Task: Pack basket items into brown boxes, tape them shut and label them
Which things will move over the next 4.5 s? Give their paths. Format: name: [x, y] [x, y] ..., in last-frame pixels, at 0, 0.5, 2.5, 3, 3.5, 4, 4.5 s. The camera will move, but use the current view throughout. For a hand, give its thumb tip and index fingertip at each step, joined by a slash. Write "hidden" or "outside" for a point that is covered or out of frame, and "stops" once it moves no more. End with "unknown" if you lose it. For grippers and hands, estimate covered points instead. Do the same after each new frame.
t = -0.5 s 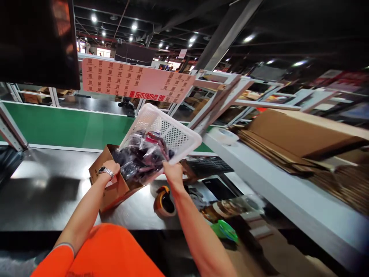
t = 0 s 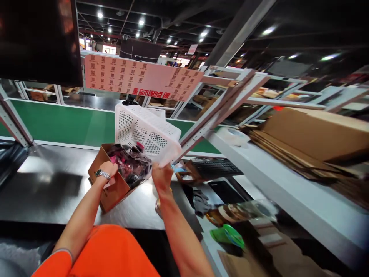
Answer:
brown cardboard box: [116, 178] [117, 182] [117, 181] [115, 188] [117, 184] stops
white perforated plastic basket: [147, 137] hidden [155, 165] stops
pile of dark plastic-bagged items: [130, 164] [121, 171] [116, 176] [115, 184] [118, 186] [113, 180] [117, 175]
left hand: [115, 163]/[111, 168] [110, 179]/[109, 187] unknown

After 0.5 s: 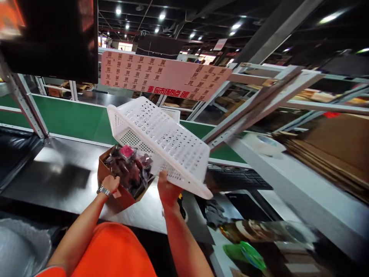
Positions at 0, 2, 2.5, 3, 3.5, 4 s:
pile of dark plastic-bagged items: [129, 169] [124, 173] [122, 182] [125, 183] [121, 177] [125, 172]

